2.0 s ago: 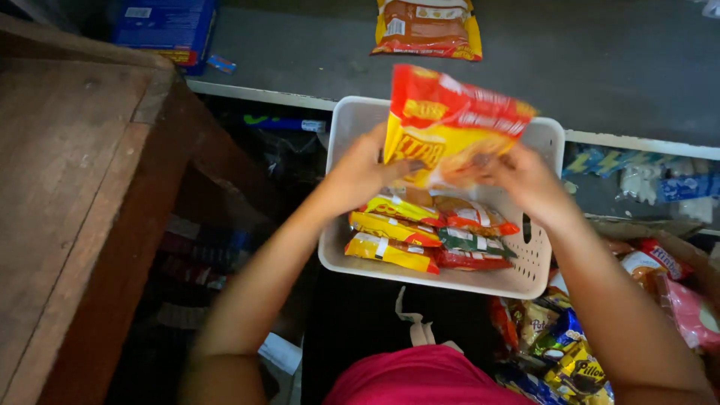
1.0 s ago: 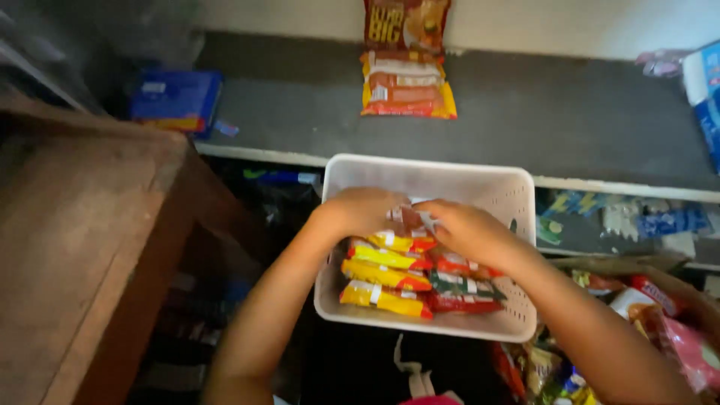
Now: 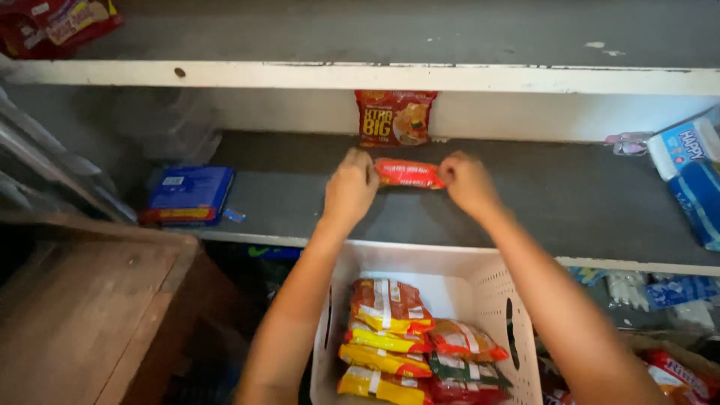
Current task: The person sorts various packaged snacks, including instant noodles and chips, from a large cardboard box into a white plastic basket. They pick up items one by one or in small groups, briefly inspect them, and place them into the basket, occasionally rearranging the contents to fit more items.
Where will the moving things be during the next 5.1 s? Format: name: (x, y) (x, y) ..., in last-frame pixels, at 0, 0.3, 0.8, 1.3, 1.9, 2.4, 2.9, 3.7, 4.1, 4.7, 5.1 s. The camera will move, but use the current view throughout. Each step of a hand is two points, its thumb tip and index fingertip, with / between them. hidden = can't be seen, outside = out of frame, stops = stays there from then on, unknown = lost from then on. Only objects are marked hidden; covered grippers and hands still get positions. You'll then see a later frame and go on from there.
yellow Xtra Big noodle packet: (407, 173) (423, 209) (406, 248) (409, 252) (405, 277) (398, 275) (386, 293) stops
red Xtra Big noodle packet: (395, 117) (395, 117) (395, 117) (395, 117) (395, 117) (395, 117) (395, 117) (389, 151) (411, 132) (462, 316) (398, 306)
left hand: (372, 172)/(369, 165) (378, 174)/(372, 168) (381, 262)/(376, 234) (386, 297)/(369, 236) (391, 283)/(395, 267) (383, 286)/(391, 271) (396, 255)/(405, 242) (371, 143)/(361, 128) (391, 129)/(379, 111) (438, 309)/(449, 286) (376, 304)/(366, 266)
right hand: (443, 172)/(440, 171) (483, 173)/(473, 173) (484, 227)/(451, 216) (452, 280)/(443, 270) (398, 325)/(397, 314) (412, 323)/(403, 311) (418, 286)/(408, 277) (413, 133)/(411, 133) (440, 143)/(441, 121) (455, 303)/(461, 274) (434, 301)/(432, 279)

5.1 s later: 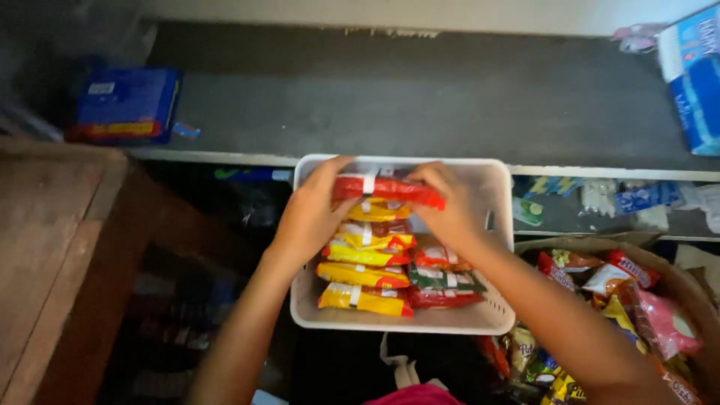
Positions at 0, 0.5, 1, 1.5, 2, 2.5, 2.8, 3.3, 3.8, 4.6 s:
yellow Xtra Big noodle packet: (377, 209) (377, 209) (377, 209) (377, 209) (377, 209) (377, 209) (377, 209) (377, 209) (373, 188) (399, 192)
red Xtra Big noodle packet: (387, 189) (488, 228) (686, 352) (603, 370) outside outside outside (690, 370) stops
left hand: (358, 200)/(349, 158) (400, 259)/(393, 220) (590, 398)/(581, 337) (525, 376)/(526, 357) (574, 370)/(591, 346) (563, 377)/(591, 352) (586, 401)/(614, 377) (527, 338)/(559, 304) (332, 211)/(334, 187) (386, 182)/(381, 164)
right hand: (417, 199)/(418, 176) (487, 250)/(500, 220) (640, 363)/(629, 335) (586, 397)/(597, 380) outside (615, 374)/(662, 372) (620, 375)/(665, 367) (582, 345)/(605, 325) (492, 212)/(490, 191) (419, 203)/(430, 180)

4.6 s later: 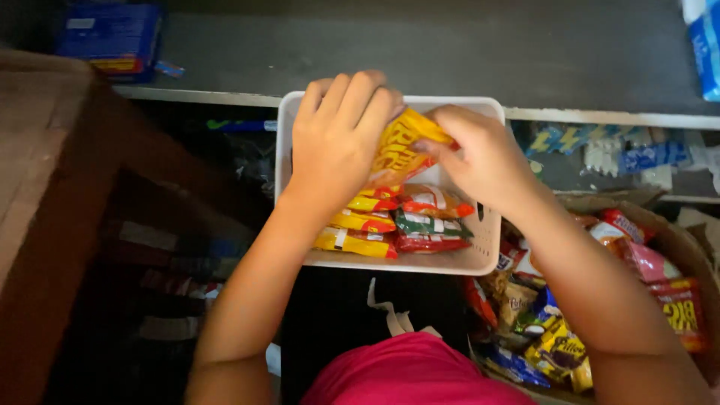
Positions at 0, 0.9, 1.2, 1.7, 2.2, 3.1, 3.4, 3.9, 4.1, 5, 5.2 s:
yellow Xtra Big noodle packet: (377, 192) (377, 192) (377, 192) (377, 192) (377, 192) (377, 192) (353, 189) (375, 179) (410, 168) (629, 316) (594, 334)
yellow Xtra Big noodle packet: (403, 149) (530, 328) (564, 346) (632, 388) (635, 378) stops
left hand: (393, 124)/(389, 104) (565, 336)/(567, 318) (570, 354)/(579, 331) (568, 361)/(579, 343) (610, 377)/(625, 354) (313, 206)/(318, 177) (315, 197)/(320, 184) (344, 148)/(343, 144) (368, 182)/(347, 124) (611, 360)/(616, 326) (584, 370)/(590, 340)
right hand: (425, 151)/(436, 127) (596, 334)/(599, 326) (600, 368)/(596, 362) (625, 379)/outside (593, 339)/(629, 342) (408, 209)/(401, 189) (379, 211)/(381, 199) (398, 163)/(411, 155) (444, 153)/(447, 144) (684, 359)/(713, 307) (645, 361)/(656, 332)

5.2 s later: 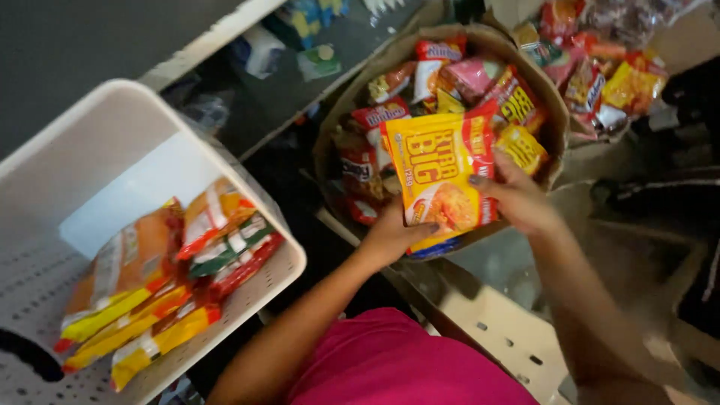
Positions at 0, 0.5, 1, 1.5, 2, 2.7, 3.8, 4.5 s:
yellow Xtra Big noodle packet: (442, 174) (483, 199) (470, 197) (450, 220) stops
yellow Xtra Big noodle packet: (122, 270) (122, 270) (122, 270) (122, 270) (120, 267) (70, 283) (446, 151) (405, 209)
left hand: (436, 227)/(431, 193) (440, 240)/(442, 207) (435, 236)/(440, 210) (391, 268)/(406, 246) outside outside (407, 220)/(385, 180) (403, 236)/(392, 212)
right hand: (472, 181)/(472, 144) (492, 205)/(531, 180) (438, 217)/(453, 191) (408, 167)/(402, 140) (108, 266)/(76, 264) outside (465, 167)/(472, 118) (394, 249)/(386, 219)

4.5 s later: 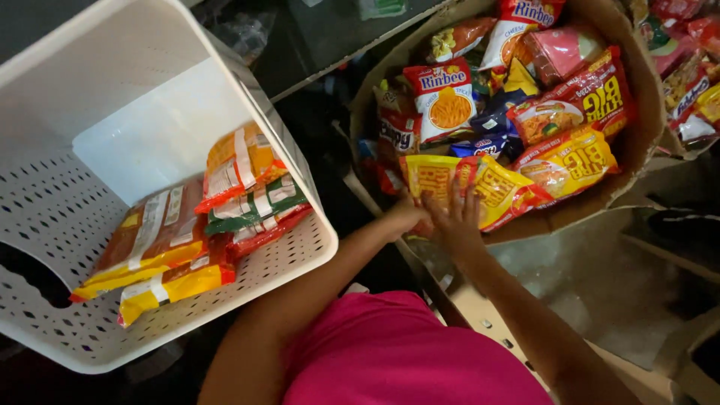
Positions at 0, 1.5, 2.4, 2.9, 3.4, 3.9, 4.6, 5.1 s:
yellow Xtra Big noodle packet: (441, 186) (429, 196) stops
yellow Xtra Big noodle packet: (146, 239) (171, 209) (286, 74) (546, 120) (532, 165) (513, 154) (498, 182) (498, 182)
yellow Xtra Big noodle packet: (175, 286) (175, 286) (175, 286) (175, 286) (175, 286) (175, 286) (175, 286) (166, 253)
left hand: (434, 215)/(426, 186) (68, 283)/(62, 262) (212, 239)/(169, 187) (497, 208)/(487, 165) (477, 205)/(490, 174) (502, 252)/(524, 222) (29, 320)/(0, 295) (106, 290)/(108, 274)
right hand: (423, 228)/(423, 194) (146, 277)/(131, 244) (280, 97)/outside (601, 138)/(617, 102) (543, 181)/(595, 153) (475, 174)/(505, 141) (251, 161)/(221, 135) (167, 299)/(159, 277)

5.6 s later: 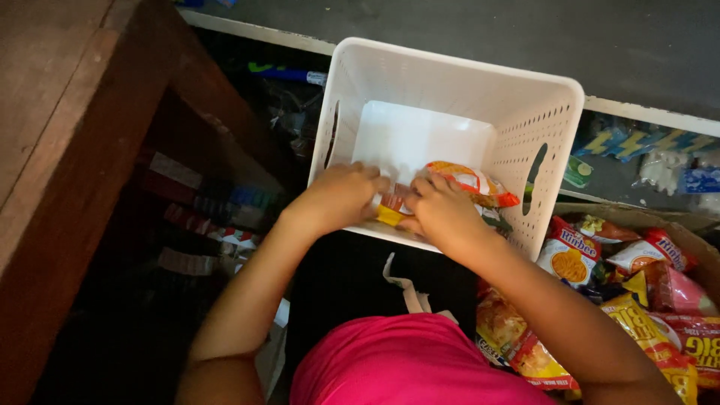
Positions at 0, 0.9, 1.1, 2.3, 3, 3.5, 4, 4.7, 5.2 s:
yellow Xtra Big noodle packet: (390, 207) (389, 207) (392, 198) (668, 299) outside outside (707, 361) stops
small orange noodle packet: (472, 185) (472, 185) (472, 185) (472, 185) (472, 185) (472, 185) (472, 185) (467, 191) (533, 207)
left hand: (371, 207)/(378, 189) (378, 210)/(384, 193) (379, 196)/(384, 184) (599, 309)/(603, 262) (602, 353)/(626, 326) outside/(713, 402) (545, 201)/(563, 175) (459, 181)/(462, 173) (519, 225)/(525, 181)
right hand: (403, 226)/(411, 204) (408, 219)/(406, 212) (414, 200)/(416, 194) outside outside (643, 351)/(695, 366) (680, 303)/outside (490, 202)/(495, 181) (608, 186)/(600, 179)

